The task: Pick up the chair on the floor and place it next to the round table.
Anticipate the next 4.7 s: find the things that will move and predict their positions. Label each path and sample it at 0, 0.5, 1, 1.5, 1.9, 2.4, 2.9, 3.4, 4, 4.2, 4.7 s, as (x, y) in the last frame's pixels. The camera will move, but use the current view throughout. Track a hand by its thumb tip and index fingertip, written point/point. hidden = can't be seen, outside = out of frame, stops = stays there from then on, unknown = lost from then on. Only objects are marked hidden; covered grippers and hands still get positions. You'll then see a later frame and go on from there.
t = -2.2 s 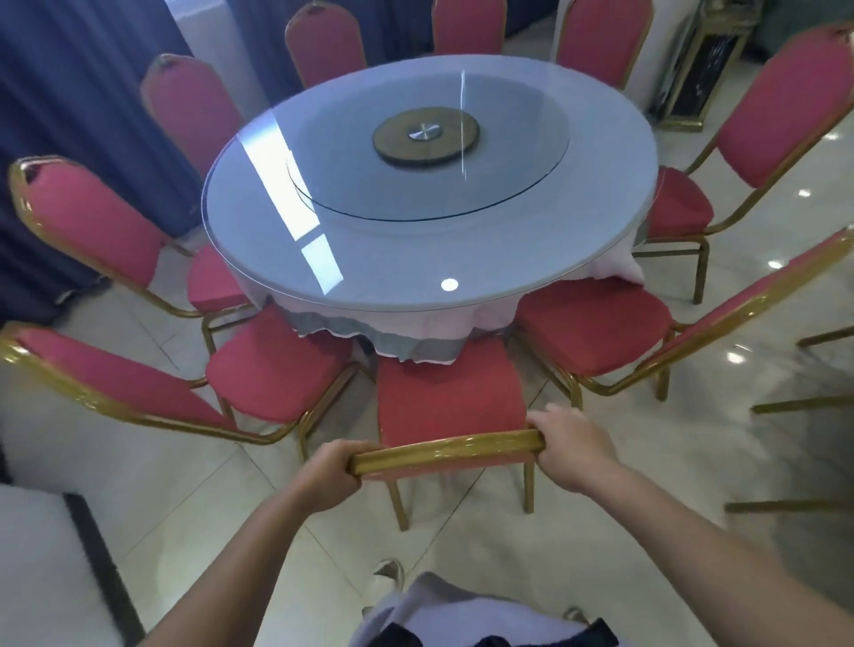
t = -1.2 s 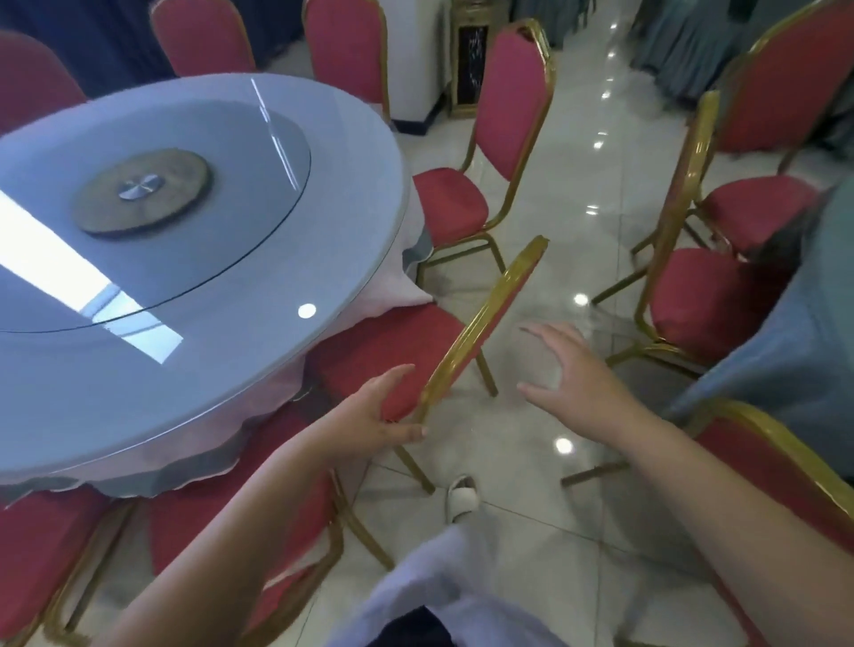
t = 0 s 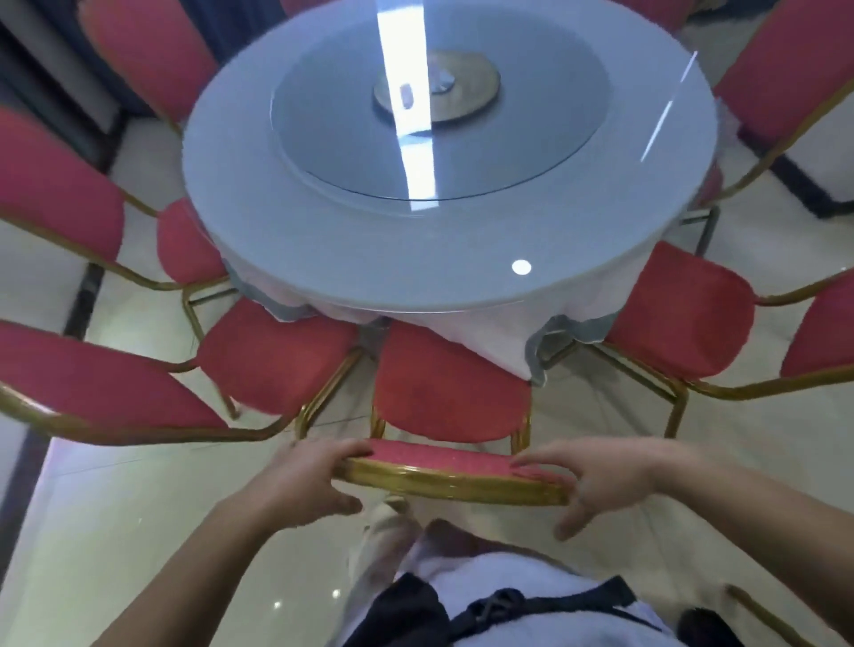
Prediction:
red chair with gold frame: (451, 420) (441, 440) (442, 455) (428, 447) stops
red chair with gold frame: (721, 327) (721, 327) (721, 327) (721, 327) (721, 327) (721, 327) (721, 327) (721, 327) (705, 301) (717, 353) (662, 374)
left hand: (364, 507)/(380, 445) (347, 562)/(368, 531) (394, 627)/(381, 545) (496, 483)/(487, 435) (586, 396)/(555, 368) (744, 346)/(703, 320) outside/(830, 319) outside outside outside outside
right hand: (553, 534)/(506, 461) (569, 574)/(512, 556) (543, 501)/(525, 482) (561, 414)/(547, 402) (623, 349)/(601, 342) (792, 301)/(757, 289) outside outside outside outside outside

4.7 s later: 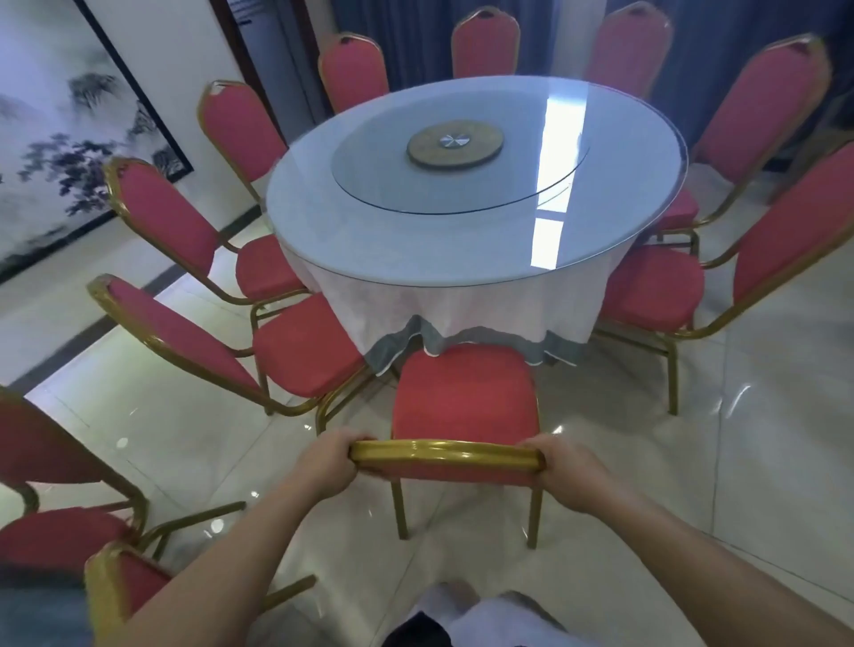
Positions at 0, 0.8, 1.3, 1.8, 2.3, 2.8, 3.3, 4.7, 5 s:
red chair with gold frame: (460, 420) (471, 398) (479, 416) (509, 399) stops
red chair with gold frame: (694, 280) (694, 280) (694, 280) (694, 280) (694, 280) (710, 267) (700, 276) (657, 316) (631, 316)
left hand: (349, 466)/(380, 449) (385, 412)/(410, 400) (410, 447)/(432, 421) (587, 386)/(590, 372) (804, 373)/(781, 343) outside/(849, 197) outside outside outside
right hand: (530, 478)/(514, 475) (538, 414)/(528, 412) (556, 438)/(546, 414) (678, 378)/(680, 362) outside outside outside outside outside

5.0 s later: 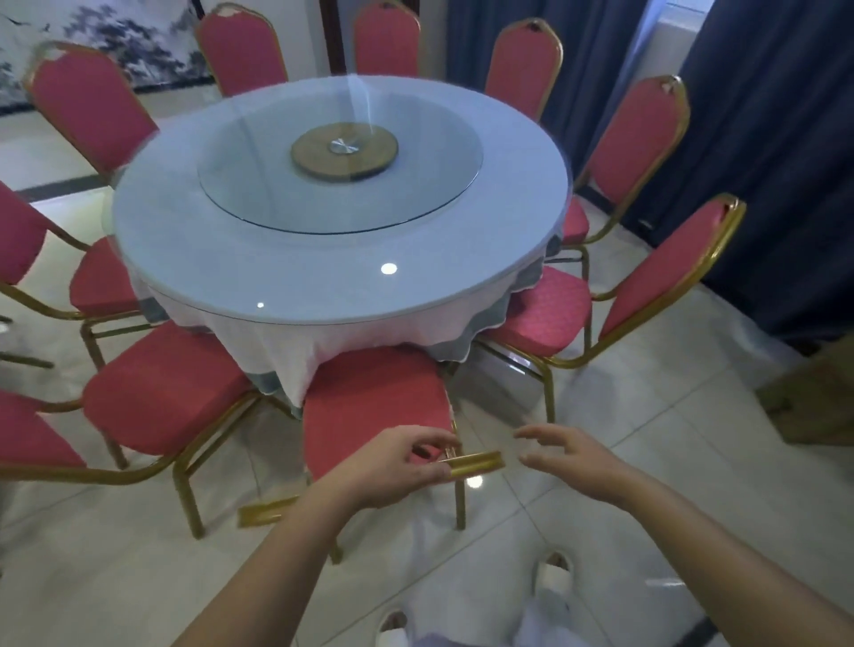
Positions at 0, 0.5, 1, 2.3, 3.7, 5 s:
red chair with gold frame: (580, 307) (580, 307) (622, 283) (681, 286) (758, 273) hidden
left hand: (457, 466)/(465, 439) (665, 378)/(639, 326) (735, 295)/(694, 255) (752, 311)/(733, 286) (722, 372)/(685, 369) outside
right hand: (514, 451)/(509, 434) (732, 375)/(737, 336) (788, 294)/(798, 255) (753, 262)/(747, 265) (748, 332)/(695, 311) outside

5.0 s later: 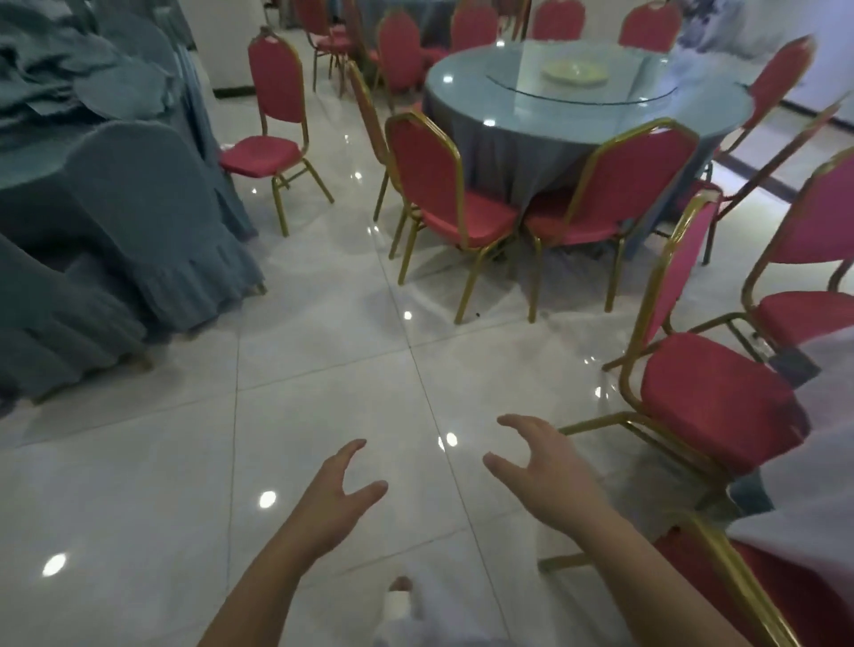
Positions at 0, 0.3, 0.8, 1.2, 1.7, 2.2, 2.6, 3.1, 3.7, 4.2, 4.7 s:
red chair with gold frame: (594, 207) (594, 207) (594, 207) (594, 207) (594, 207) (598, 206) (591, 222) (608, 256) (609, 263) stops
left hand: (382, 480)/(362, 438) (381, 357)/(377, 326) (426, 224)/(426, 209) (468, 196)/(468, 188) (560, 143)/(565, 137) (615, 153)/(618, 148) (610, 157)/(625, 157) (634, 178)/(646, 172) (533, 149)/(536, 137) (422, 128)/(419, 112) (392, 130)/(399, 116)
right hand: (487, 450)/(498, 411) (468, 348)/(487, 325) (487, 236)/(504, 229) (516, 198)/(531, 195) (588, 154)/(606, 155) (665, 140)/(666, 130) (672, 146)/(669, 148) (697, 161)/(693, 159) (553, 143)/(557, 136) (453, 129)/(458, 118) (418, 129)/(415, 127)

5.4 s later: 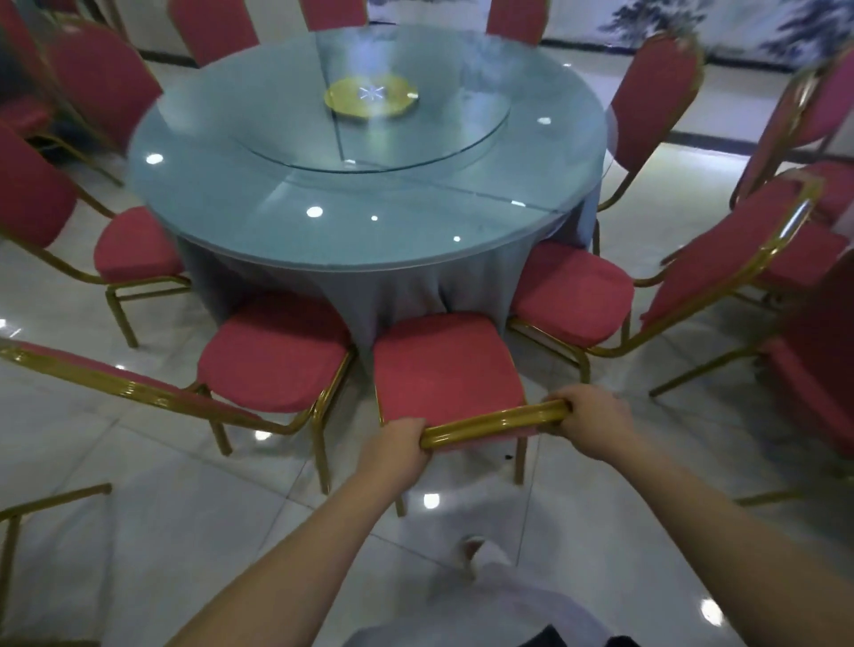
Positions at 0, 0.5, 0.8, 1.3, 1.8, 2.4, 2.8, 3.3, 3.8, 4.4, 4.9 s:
red chair with gold frame: (247, 367) (247, 367) (247, 367) (247, 367) (242, 358) (256, 374) (233, 393) (241, 399) (336, 443) stops
left hand: (428, 443)/(430, 445) (401, 458)/(393, 406) (309, 463)/(273, 425) (59, 482)/(20, 444) outside (7, 357)/(36, 348) outside outside outside/(2, 328) outside outside
right hand: (537, 425)/(546, 424) (489, 415)/(491, 375) (382, 403)/(373, 364) (143, 455)/(162, 394) (38, 404)/(70, 361) (60, 368)/(65, 360) (18, 414)/(21, 401) (11, 430)/(19, 413) outside outside outside

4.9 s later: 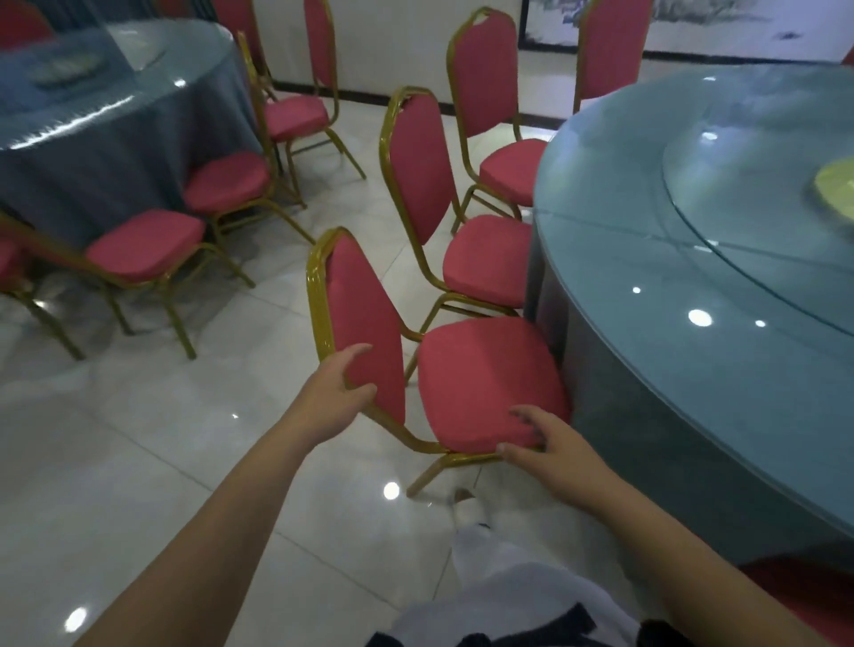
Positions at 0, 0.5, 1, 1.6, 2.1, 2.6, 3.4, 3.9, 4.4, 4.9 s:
red chair with gold frame: (440, 374) (432, 361) (448, 366) (457, 512) (511, 514) (528, 501) (524, 461) stops
red chair with gold frame: (460, 240) (460, 240) (460, 240) (460, 240) (460, 240) (460, 240) (460, 240) (460, 240) (467, 215) (433, 246)
left hand: (376, 381)/(372, 342) (299, 264)/(334, 237) (317, 280)/(347, 255) (292, 442)/(316, 457) (367, 466)/(380, 474) (377, 463)/(403, 464) (289, 239)/(316, 211) (319, 151)/(339, 121) (352, 115)/(378, 86) (355, 135)/(372, 133)
right hand: (497, 450)/(506, 410) (361, 322)/(380, 299) (318, 343)/(333, 309) (305, 624)/(345, 576) (417, 616)/(433, 623) (413, 584)/(476, 586) (306, 249)/(349, 233) (339, 180)/(372, 170) (381, 137)/(392, 129) (338, 178)/(342, 173)

